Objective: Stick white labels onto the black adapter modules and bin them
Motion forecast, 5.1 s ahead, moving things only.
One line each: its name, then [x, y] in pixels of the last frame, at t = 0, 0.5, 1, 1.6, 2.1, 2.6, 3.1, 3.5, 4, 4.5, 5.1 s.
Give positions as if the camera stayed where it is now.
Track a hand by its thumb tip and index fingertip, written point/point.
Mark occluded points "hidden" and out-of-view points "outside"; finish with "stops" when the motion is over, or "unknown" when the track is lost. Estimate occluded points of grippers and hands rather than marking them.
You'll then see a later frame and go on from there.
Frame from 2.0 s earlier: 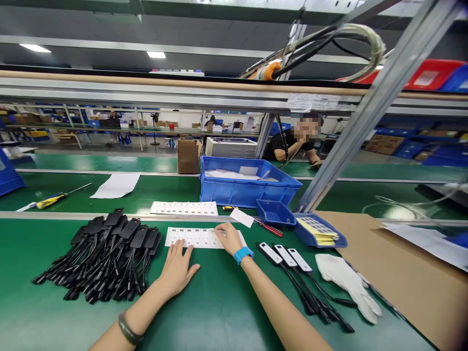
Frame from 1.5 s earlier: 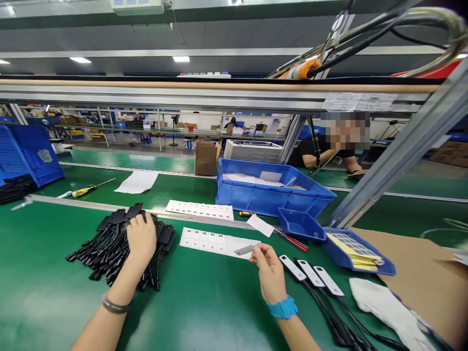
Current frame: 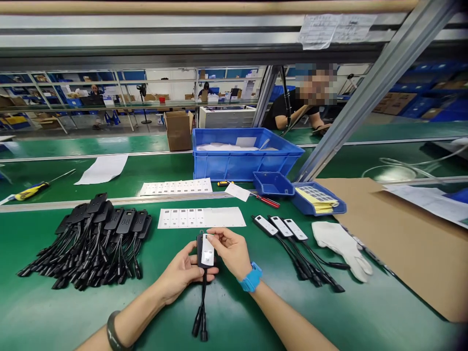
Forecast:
black adapter module: [205, 252] [207, 253] [208, 254] [202, 251] [198, 247] [236, 222] [260, 227] stops
black adapter module: hidden hidden hidden hidden hidden [143, 226] [143, 226] [143, 226] [151, 222] [198, 255] [204, 255]
white label: [208, 250] [207, 252] [208, 254] [202, 251] [198, 247] [235, 221] [260, 227] stops
white label: [200, 216] [200, 216] [200, 216] [200, 216] [200, 216] [200, 216] [199, 221] [209, 217] [214, 232] [205, 247] [204, 253]
left hand: [211, 270]/[207, 245] [211, 265]/[209, 244] [213, 265]/[209, 245] [200, 252]/[205, 245] [201, 246]/[200, 238] [191, 242]/[192, 228] [186, 244]/[185, 231] [168, 233]/[170, 220] [153, 228]/[148, 215] [203, 272]/[204, 242] [210, 274]/[208, 248]
right hand: [208, 236]/[207, 234] [207, 239]/[210, 240] [209, 239]/[211, 241] [199, 248]/[200, 239] [201, 246]/[195, 233] [239, 232]/[234, 215] [205, 213]/[201, 210] [226, 212]/[223, 212] [226, 224]/[224, 226] [210, 233]/[210, 235] [206, 240]/[206, 242]

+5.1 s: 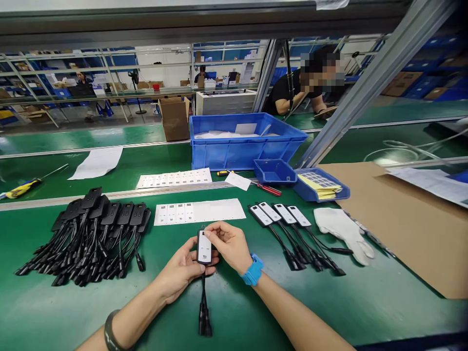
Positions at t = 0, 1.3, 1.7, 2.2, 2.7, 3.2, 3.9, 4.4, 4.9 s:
black adapter module: [205, 248] [203, 246] [198, 242] [221, 215] [253, 216] stops
black adapter module: hidden hidden hidden hidden hidden hidden [175, 228] [200, 242] [202, 243]
white label: [205, 247] [203, 246] [198, 243] [221, 216] [253, 216] stops
white label: [189, 212] [189, 212] [189, 212] [189, 212] [189, 212] [199, 209] [205, 230] [203, 239] [203, 243]
left hand: [211, 266]/[209, 240] [202, 245]/[209, 239] [200, 239]/[199, 229] [195, 235]/[195, 221] [185, 237]/[185, 223] [165, 228]/[167, 213] [183, 232]/[179, 230] [204, 257]/[201, 234] [206, 258]/[203, 234]
right hand: [206, 232]/[206, 234] [200, 242]/[201, 224] [201, 239]/[194, 222] [224, 227]/[221, 208] [199, 211]/[196, 205] [208, 209]/[206, 211] [214, 222]/[216, 227] [206, 227]/[211, 230] [204, 232]/[208, 232]

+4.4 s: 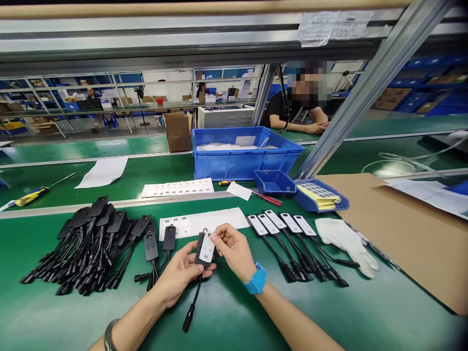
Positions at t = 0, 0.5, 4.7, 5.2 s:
black adapter module: [205, 251] [206, 252] [258, 223] [258, 223]
white label: [208, 248] [207, 251] [258, 223] [258, 223]

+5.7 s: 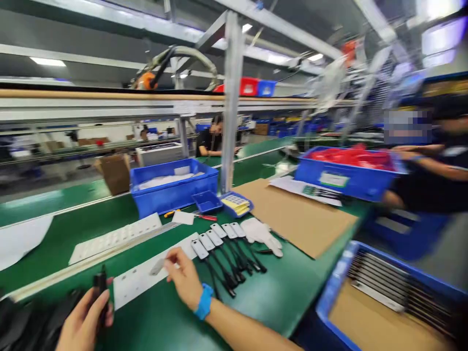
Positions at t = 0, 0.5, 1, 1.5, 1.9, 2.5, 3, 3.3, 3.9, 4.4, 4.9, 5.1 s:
black adapter module: hidden [138, 311] [143, 309] [145, 307] [146, 307] [147, 307] [140, 307] [138, 311] [162, 263] [216, 236] [226, 240] [226, 240]
black adapter module: hidden [93, 326] [93, 326] [93, 326] [93, 326] [93, 326] [93, 326] [93, 326] [93, 326] [74, 343] outside [73, 348]
white label: [158, 266] [148, 299] [143, 307] [145, 307] [147, 306] [147, 307] [140, 307] [138, 311] [162, 263] [199, 250] [226, 240] [226, 240]
right hand: [163, 265]/[165, 260] [161, 278]/[163, 279] [155, 292]/[158, 292] [155, 294]/[158, 293] [157, 292]/[159, 292] [158, 291]/[162, 278] [145, 329]/[150, 280] [151, 308]/[148, 280] [169, 270]/[168, 240] [219, 235]/[216, 228] [156, 272]/[151, 274] [141, 279]/[136, 279]

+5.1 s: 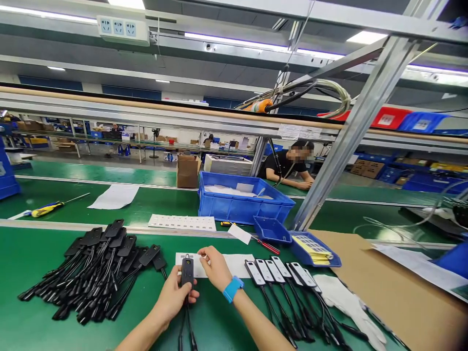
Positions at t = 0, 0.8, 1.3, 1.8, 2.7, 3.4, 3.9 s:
black adapter module: [187, 272] [178, 267] [177, 267] [198, 269] [219, 276] [220, 277] [210, 273]
white label: [193, 262] [193, 262] [192, 271] [214, 264] [217, 287] [218, 286] [206, 279]
left hand: [195, 281]/[189, 270] [186, 273]/[179, 263] [187, 274]/[180, 263] [203, 285]/[196, 272] [220, 301]/[216, 285] [220, 303]/[215, 287] [204, 279]/[206, 271]
right hand: [201, 258]/[197, 256] [194, 266]/[196, 258] [197, 273]/[195, 278] [227, 262]/[227, 265] [216, 275]/[220, 278] [217, 275]/[220, 271] [200, 303]/[204, 261]

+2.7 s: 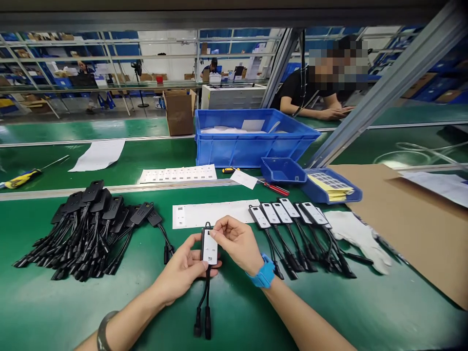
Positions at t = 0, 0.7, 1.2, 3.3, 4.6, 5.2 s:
black adapter module: [209, 247] [210, 246] [197, 239] [300, 212] stops
white label: [211, 247] [211, 247] [197, 239] [300, 212] stops
white label: [180, 215] [180, 215] [180, 215] [180, 215] [174, 208] [221, 219]
left hand: [214, 259]/[210, 239] [214, 261]/[210, 242] [197, 236]/[199, 226] [201, 243]/[203, 223] [209, 260]/[211, 234] [170, 219]/[166, 211]
right hand: [209, 232]/[215, 233] [211, 231]/[215, 225] [193, 259]/[197, 216] [182, 217]/[178, 221] [180, 209]/[180, 213] [232, 212]/[233, 217]

